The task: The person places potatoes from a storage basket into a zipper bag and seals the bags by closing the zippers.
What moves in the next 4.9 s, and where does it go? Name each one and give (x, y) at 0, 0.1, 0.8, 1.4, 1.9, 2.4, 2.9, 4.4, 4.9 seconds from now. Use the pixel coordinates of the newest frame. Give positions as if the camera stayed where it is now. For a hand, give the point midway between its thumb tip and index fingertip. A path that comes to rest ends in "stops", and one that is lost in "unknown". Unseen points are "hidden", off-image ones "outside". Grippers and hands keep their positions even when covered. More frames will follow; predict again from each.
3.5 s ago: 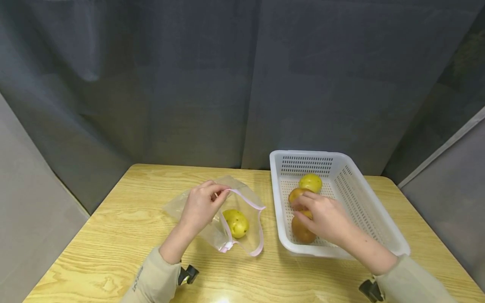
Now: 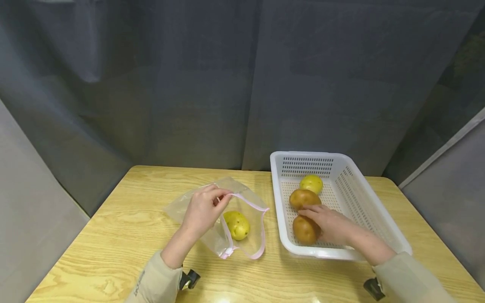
large brown potato: (306, 229) (306, 229) (306, 229) (307, 229) (308, 230) (308, 230) (309, 224) (306, 210) (302, 210)
right hand: (311, 224) (311, 224) (311, 225) (312, 225) (314, 227) (312, 225) (312, 220) (308, 205) (303, 207)

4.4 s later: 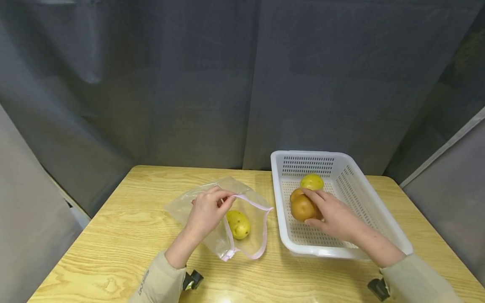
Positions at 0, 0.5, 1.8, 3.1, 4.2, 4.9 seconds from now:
large brown potato: (306, 209) (302, 209) (288, 209) (265, 216) (250, 232) (246, 230)
right hand: (308, 205) (303, 206) (291, 208) (270, 215) (255, 231) (252, 230)

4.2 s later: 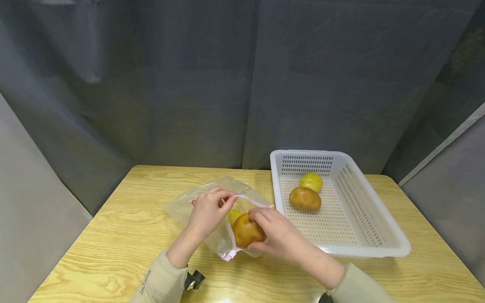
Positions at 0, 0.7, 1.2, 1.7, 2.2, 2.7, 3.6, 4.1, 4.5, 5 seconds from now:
large brown potato: (249, 231) (246, 229) (246, 227) (245, 227) (245, 221) (242, 216) (242, 209) (243, 206) stops
right hand: (255, 230) (252, 229) (251, 229) (256, 229) (255, 223) (251, 220) (251, 211) (254, 210) (257, 220) (258, 228)

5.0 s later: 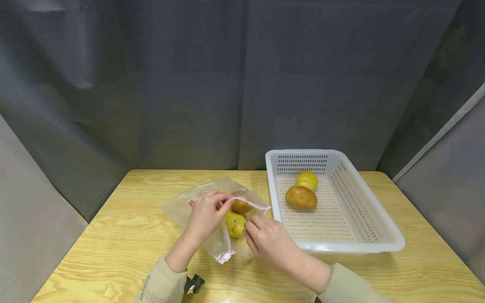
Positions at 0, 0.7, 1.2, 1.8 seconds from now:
right hand: (255, 228) (269, 214) (278, 197) (288, 185)

